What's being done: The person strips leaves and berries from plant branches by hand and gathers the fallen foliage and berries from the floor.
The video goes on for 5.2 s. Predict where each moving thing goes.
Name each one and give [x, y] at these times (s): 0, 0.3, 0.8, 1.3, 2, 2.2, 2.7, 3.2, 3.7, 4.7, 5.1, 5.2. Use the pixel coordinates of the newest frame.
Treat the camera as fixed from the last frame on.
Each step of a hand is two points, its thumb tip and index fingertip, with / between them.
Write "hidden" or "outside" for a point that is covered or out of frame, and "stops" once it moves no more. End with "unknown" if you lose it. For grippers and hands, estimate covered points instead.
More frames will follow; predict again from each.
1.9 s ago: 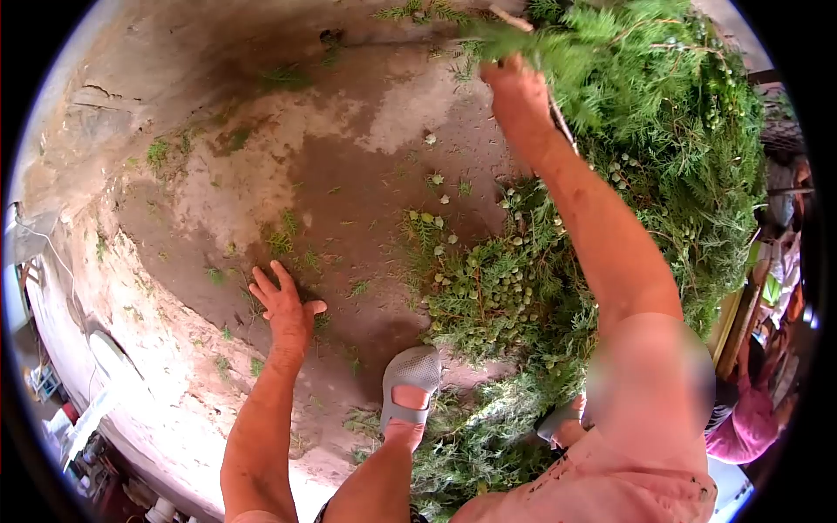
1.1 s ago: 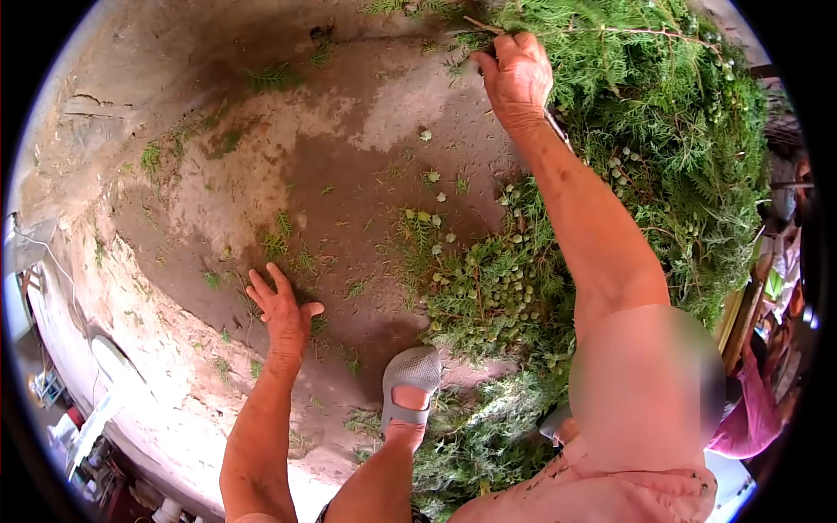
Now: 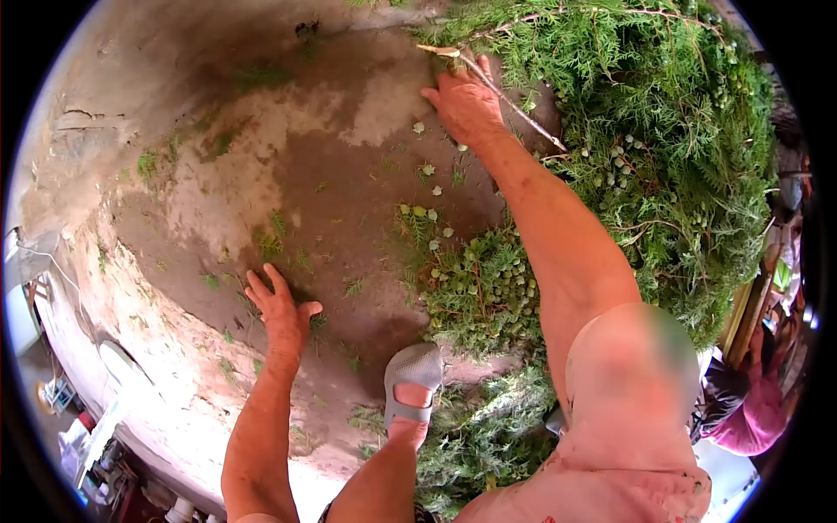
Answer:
branch with a long bare pale stem: [504, 97] [546, 75] [476, 172] [491, 110] [491, 110] [491, 110] [491, 110] [605, 84] [571, 176] stops
small heap of green berries and leaf bits: [473, 281] [473, 281] [473, 281] [465, 281] [477, 299] [487, 298] [487, 298] [487, 298] [475, 288] [466, 295] [487, 310] [480, 311]
right hand: [437, 88]/[451, 59] [520, 76]/[530, 59] [491, 158]/[496, 137] [442, 192]/[448, 169] [482, 222]/[489, 201] [496, 213]/[510, 190] [469, 169]/[508, 142] [587, 132]/[591, 112] [493, 300]/[500, 281] [496, 256]/[505, 231] [576, 293]/[562, 274] [609, 264]/[594, 246]

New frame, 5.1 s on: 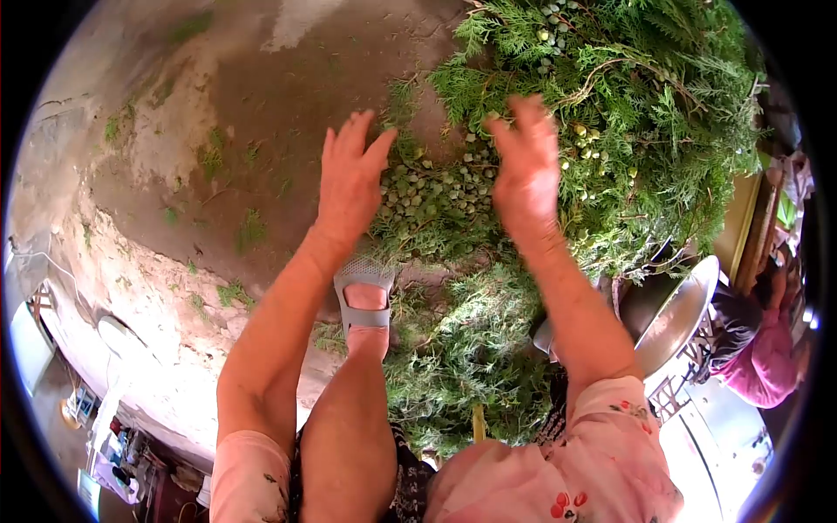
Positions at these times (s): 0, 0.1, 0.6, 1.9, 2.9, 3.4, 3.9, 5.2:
thin leafy cypress sprig: hidden hidden [648, 204] outside outside outside outside outside
left hand: [386, 167]/[391, 132] [379, 142]/[395, 112] [405, 161]/[401, 157] outside outside outside outside [558, 522]/[551, 515]
right hand: [520, 150]/[493, 124] [561, 122]/[536, 101] [636, 232]/[645, 214] outside/[633, 522] outside outside outside outside

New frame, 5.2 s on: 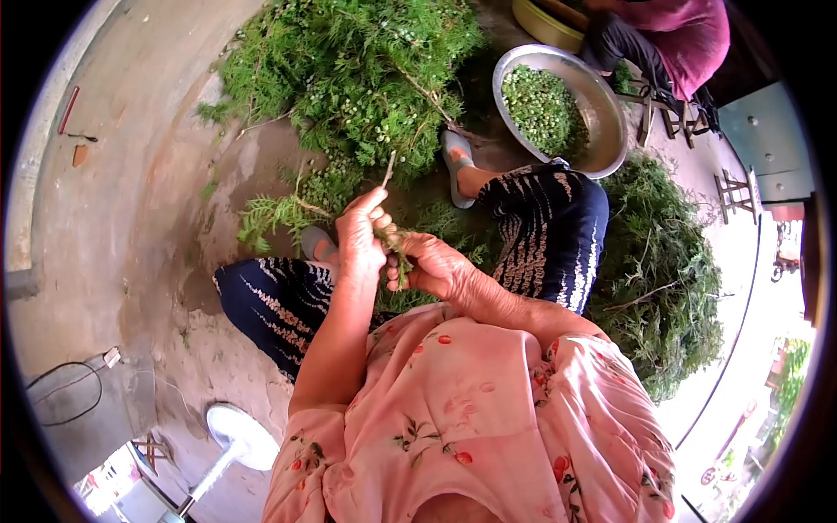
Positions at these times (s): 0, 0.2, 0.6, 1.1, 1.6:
thin leafy cypress sprig: [351, 222] [344, 219] [316, 228] [357, 202] [422, 214]
left hand: [379, 188]/[381, 194] [364, 186]/[367, 192] [337, 191]/[341, 197] [405, 200]/[405, 208] [425, 241]/[421, 231]
right hand: [392, 233]/[384, 245] [385, 237]/[389, 250] [530, 138]/[519, 138] [498, 140]/[497, 128] [412, 219]/[413, 213]

